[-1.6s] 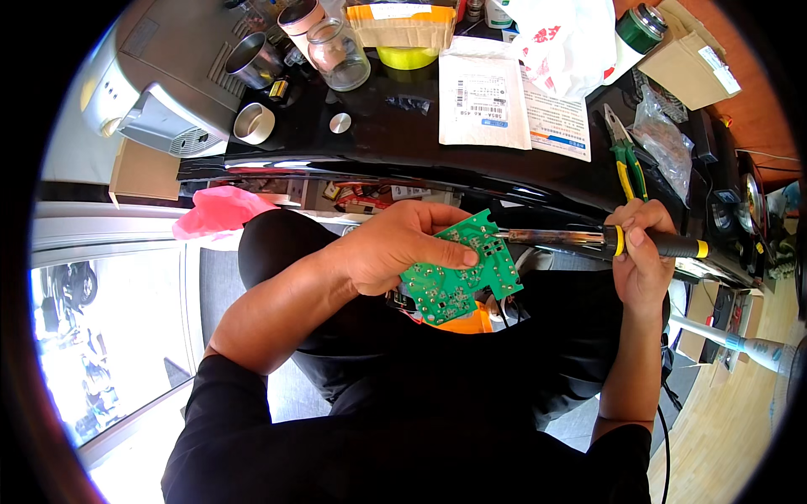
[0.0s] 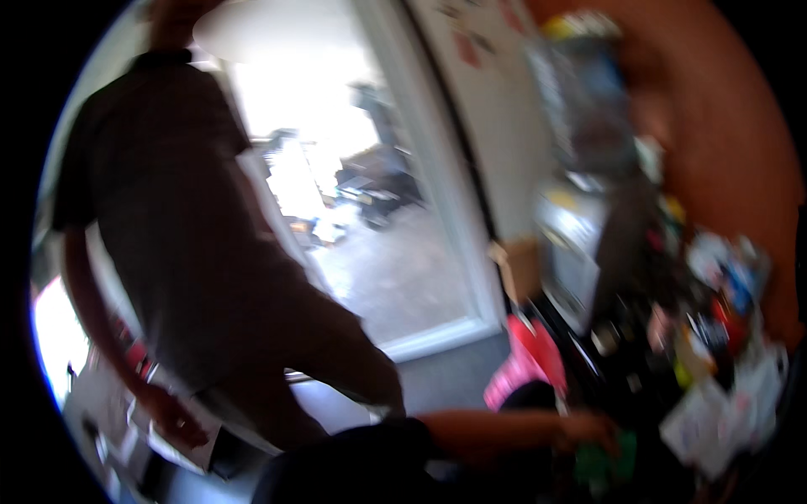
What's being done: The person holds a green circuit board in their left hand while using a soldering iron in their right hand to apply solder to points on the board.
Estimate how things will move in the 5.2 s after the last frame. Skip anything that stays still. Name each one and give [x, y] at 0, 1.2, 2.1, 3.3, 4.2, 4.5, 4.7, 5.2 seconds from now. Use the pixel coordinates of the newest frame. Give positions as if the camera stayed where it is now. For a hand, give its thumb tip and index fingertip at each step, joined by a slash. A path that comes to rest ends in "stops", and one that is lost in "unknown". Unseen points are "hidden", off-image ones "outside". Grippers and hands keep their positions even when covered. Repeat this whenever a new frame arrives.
green circuit board: [605, 459] [625, 422] [605, 432] [615, 437] [618, 448] stops
black and yellow soldering iron: hidden [715, 498] outside [687, 460] stops
left hand: [609, 452]/[621, 445] [618, 431]/[643, 404] [598, 443]/[616, 414] [622, 433]/[638, 427] [629, 443]/[639, 444] stops

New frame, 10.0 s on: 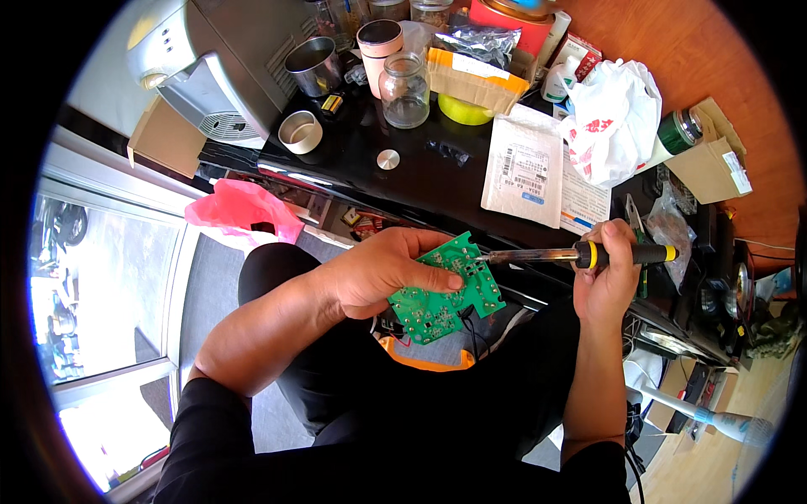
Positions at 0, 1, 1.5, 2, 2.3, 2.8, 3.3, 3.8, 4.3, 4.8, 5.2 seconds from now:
green circuit board: [445, 289] [445, 292] [451, 312] [449, 309] stops
black and yellow soldering iron: [579, 255] [580, 257] [592, 275] stops
left hand: [463, 281]/[476, 255] [462, 288]/[477, 261] [468, 316]/[485, 287] [466, 312]/[483, 282] [467, 311]/[483, 279] [468, 306]/[483, 279] [469, 305]/[485, 277] [467, 308]/[482, 271] stops
right hand: [612, 225]/[601, 235] [611, 228]/[601, 241] [622, 246]/[613, 253] [625, 251]/[616, 264] stops

